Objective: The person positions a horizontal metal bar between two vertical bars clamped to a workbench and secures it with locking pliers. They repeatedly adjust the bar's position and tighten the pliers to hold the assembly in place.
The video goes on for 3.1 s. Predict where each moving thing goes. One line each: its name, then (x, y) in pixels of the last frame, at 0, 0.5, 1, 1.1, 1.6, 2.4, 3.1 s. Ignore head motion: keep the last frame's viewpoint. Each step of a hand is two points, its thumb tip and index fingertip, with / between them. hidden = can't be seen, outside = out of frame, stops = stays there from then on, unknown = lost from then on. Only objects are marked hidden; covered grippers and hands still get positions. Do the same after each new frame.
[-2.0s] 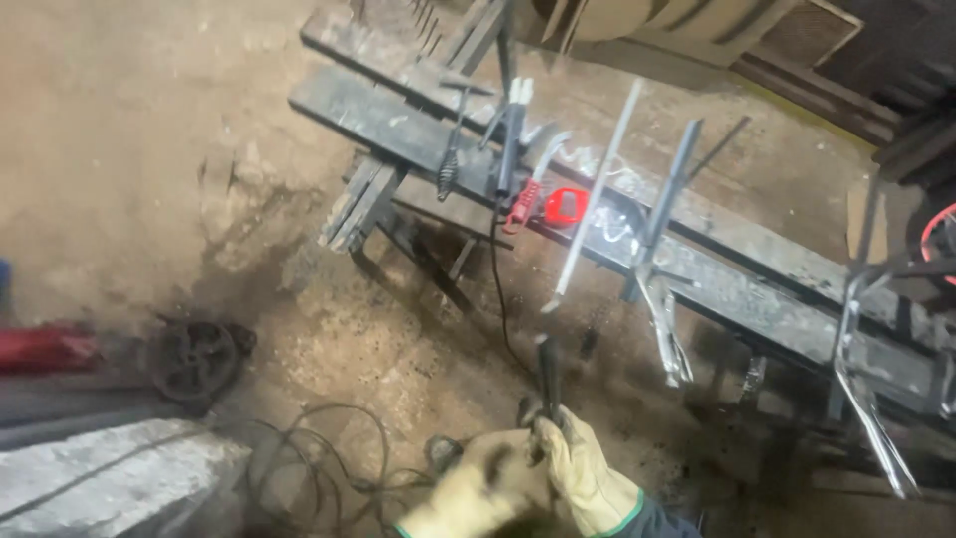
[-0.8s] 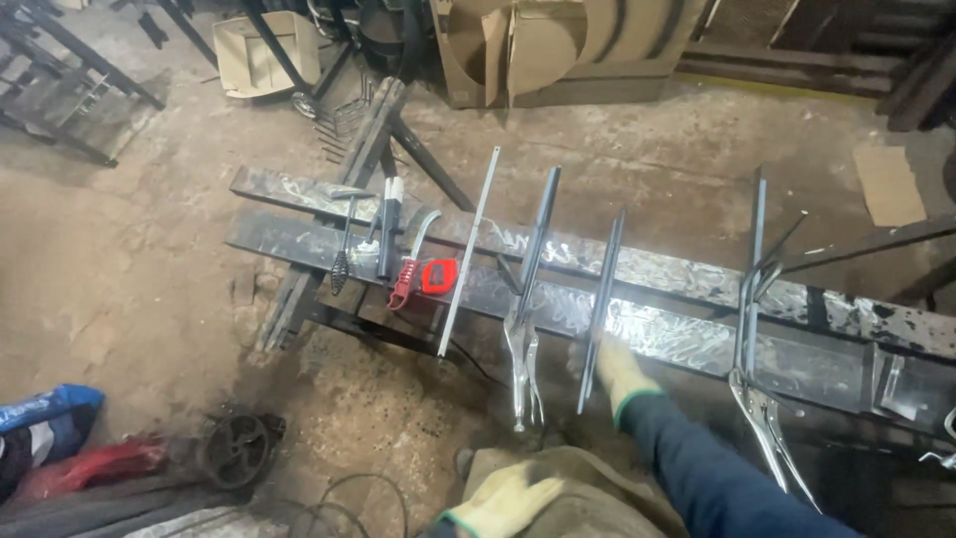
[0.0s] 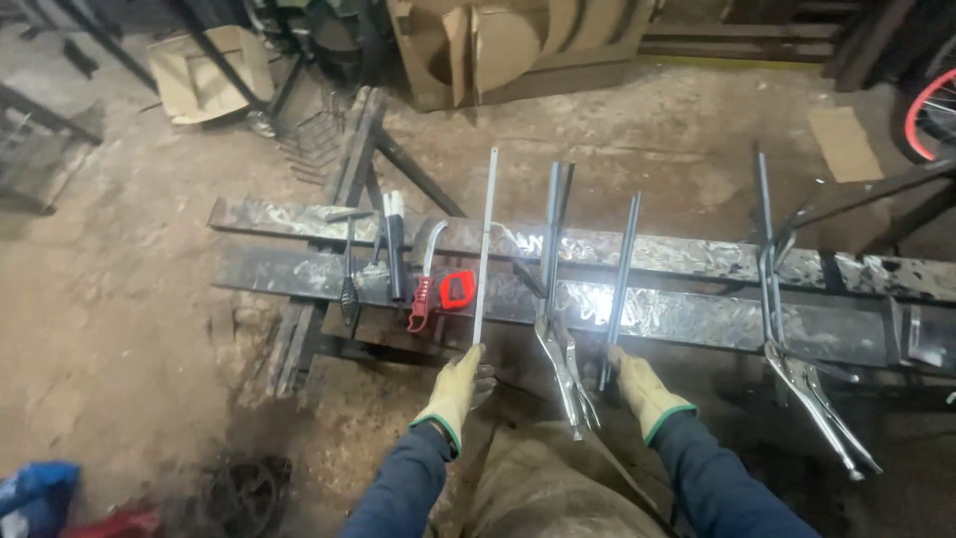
light gray flat metal bar: (485, 251) (618, 281) (719, 404) (715, 388) (699, 369) stops
left hand: (479, 350)/(484, 357) (496, 386)/(504, 385) (532, 405)/(525, 400) (530, 380)/(526, 380) (515, 338)/(518, 344) (525, 339)/(527, 344) (527, 341)/(527, 345)
right hand: (615, 349)/(601, 357) (732, 427)/(723, 402) (881, 419)/(860, 417) (862, 410)/(845, 408) (842, 405)/(827, 402) (850, 404)/(839, 397) (847, 405)/(838, 397)

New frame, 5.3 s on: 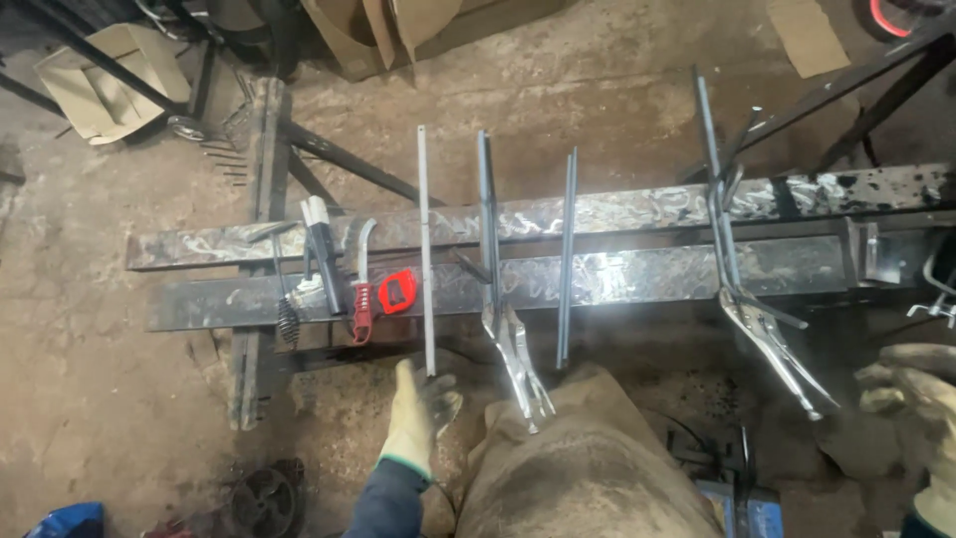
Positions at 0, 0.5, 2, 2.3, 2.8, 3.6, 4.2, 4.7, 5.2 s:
silver locking pliers: (771, 348) (771, 348) (781, 361) (779, 371) (782, 367) (776, 370) (774, 365) (789, 371) (784, 371)
left hand: (407, 361)/(438, 367) (504, 482)/(509, 501) (811, 354)/(817, 363) (815, 357)/(821, 365) (826, 362)/(813, 365) (802, 397)/(818, 378) (830, 376)/(839, 383) (828, 377)/(815, 369) (828, 383)/(834, 391)
right hand: (937, 359)/(911, 349) (862, 331)/(846, 338) (861, 424)/(819, 441) (843, 440)/(818, 453) (844, 429)/(845, 427) (848, 427)/(849, 431) (847, 421)/(861, 432) (873, 408)/(866, 407) (714, 212)/(725, 177)

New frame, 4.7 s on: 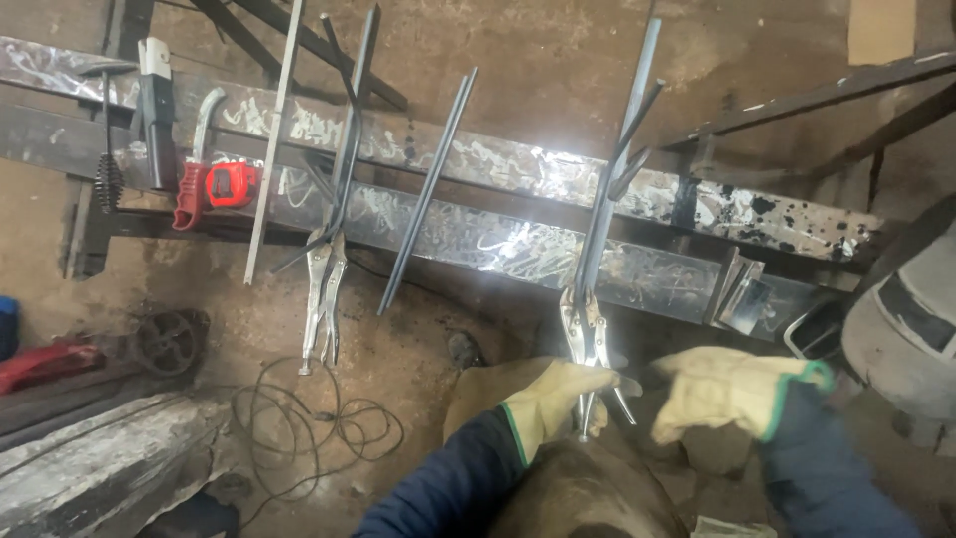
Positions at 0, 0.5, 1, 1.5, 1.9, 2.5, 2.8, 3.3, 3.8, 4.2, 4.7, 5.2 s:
left hand: (607, 373)/(620, 362) (608, 379)/(622, 388) (610, 383)/(625, 377) (608, 379)/(627, 385) (607, 379)/(620, 370) (606, 366)/(622, 376) (603, 357)/(617, 374) (597, 357)/(613, 371) (600, 354)/(604, 368) (595, 346)/(604, 376) (598, 364)/(590, 379) (608, 365)/(622, 380)
right hand: (679, 413)/(681, 410) (591, 165)/(626, 126) (593, 167)/(623, 144) (591, 172)/(619, 148) (591, 175)/(621, 143) (594, 167)/(617, 136) (591, 172)/(620, 137) (592, 175)/(625, 142) (591, 174)/(614, 147) (595, 175)/(618, 148) (592, 171)/(613, 140) (596, 173)/(618, 135)

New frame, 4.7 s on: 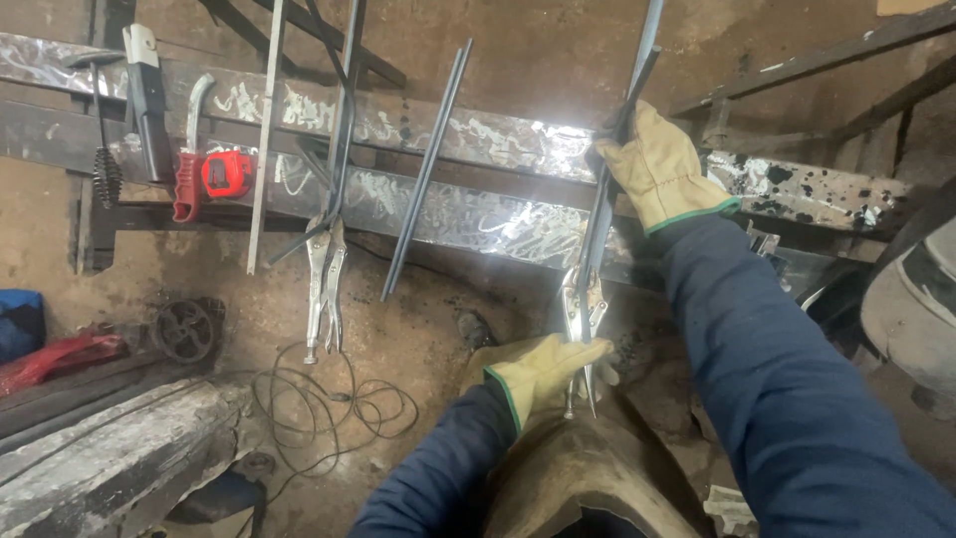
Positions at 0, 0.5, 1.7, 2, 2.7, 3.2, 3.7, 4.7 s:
silver locking pliers: (583, 332) (589, 331) (599, 334) (597, 329) (599, 334) (601, 334) stops
steel bar with branching prongs: (617, 138) (622, 137) (620, 138) (619, 137) (622, 138) (626, 136) (627, 135) (635, 129)
left hand: (607, 348)/(599, 362) (617, 350)/(632, 365) (610, 360)/(623, 363) (605, 351)/(630, 345) (616, 355)/(640, 335) (618, 358)/(642, 338) (618, 355)/(643, 337) (615, 321)/(630, 343)
right hand: (598, 146)/(620, 112) (602, 148)/(626, 106) (602, 150)/(634, 105) (602, 150)/(631, 119) (603, 150)/(632, 113) (607, 145)/(637, 110) (610, 145)/(636, 97) (605, 144)/(653, 90)

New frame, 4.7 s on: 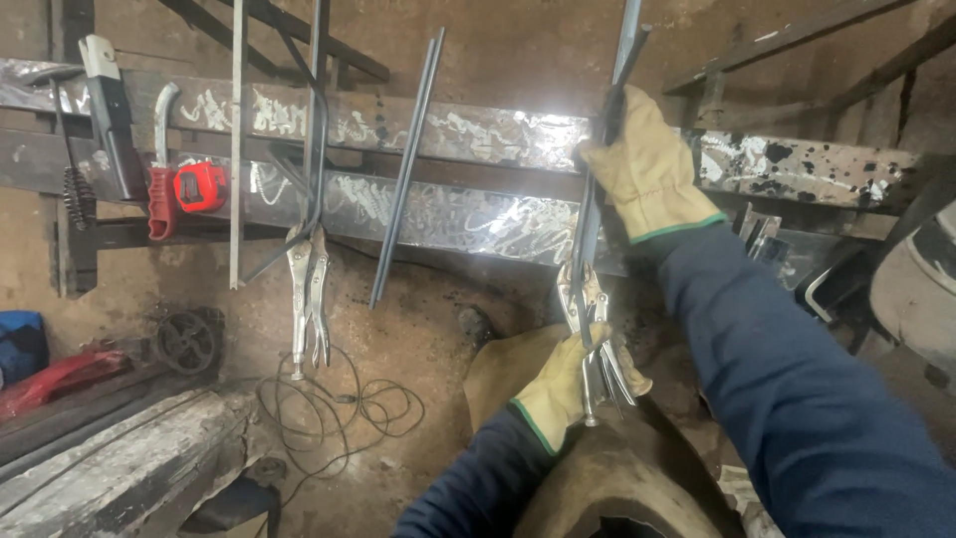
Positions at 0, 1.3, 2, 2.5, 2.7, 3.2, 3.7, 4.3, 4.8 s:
light gray flat metal bar: (237, 127) (237, 127) (237, 127) (237, 127) (237, 127) (192, 84) (456, 412) (440, 331) (442, 324)
silver locking pliers: (589, 332) (588, 329) (554, 350) stops
steel bar with branching prongs: (606, 126) (608, 127) (564, 152) stops
left hand: (600, 324)/(617, 344) (600, 320)/(611, 339) (509, 351)/(531, 356) (278, 321)/(273, 326) (235, 260)/(225, 260) (214, 288)/(227, 276) (235, 400)/(253, 373) (268, 289)/(280, 289) (260, 280)/(274, 279)
right hand: (577, 143)/(623, 83) (585, 182)/(622, 148) (640, 235)/(674, 202) unknown

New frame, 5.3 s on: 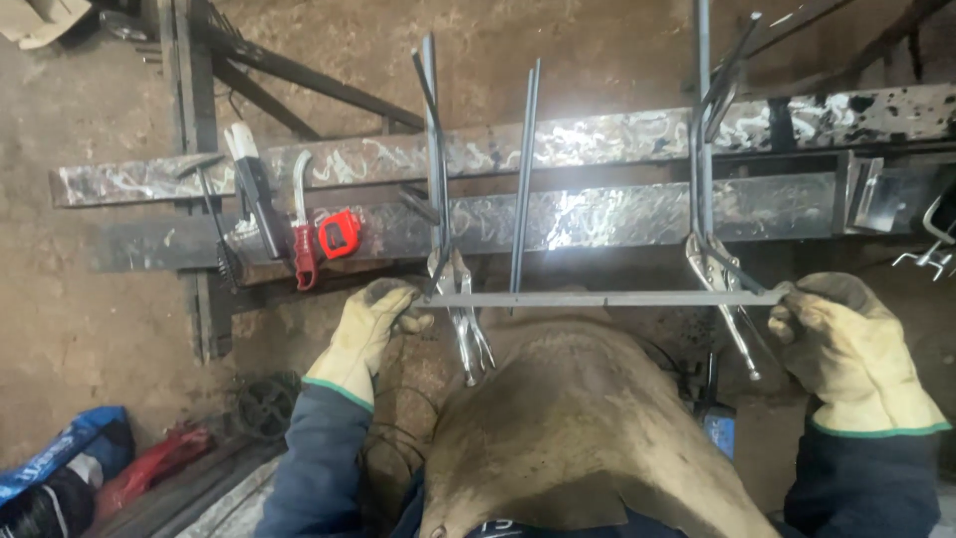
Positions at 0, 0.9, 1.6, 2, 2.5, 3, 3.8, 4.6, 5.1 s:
light gray flat metal bar: (597, 300) (581, 284) (585, 277) (586, 351) (372, 164) stops
silver locking pliers: (724, 296) (724, 296) (724, 296) (724, 296) (724, 296) (724, 296) (791, 290) (797, 287) (799, 285)
left hand: (407, 289)/(413, 289) (414, 273)/(417, 276) (417, 264)/(420, 261) (389, 336)/(400, 330) (349, 291)/(368, 304) (349, 325)/(393, 324) (783, 278)/(793, 294) (791, 277)/(787, 281) (788, 277)/(784, 281)
right hand: (821, 295)/(806, 289) (773, 279)/(774, 272) (766, 276)/(770, 267) (804, 344)/(808, 330) (847, 269)/(838, 270) (907, 322)/(906, 309) (772, 371)/(747, 372) (779, 355)/(756, 377) (796, 348)/(760, 371)

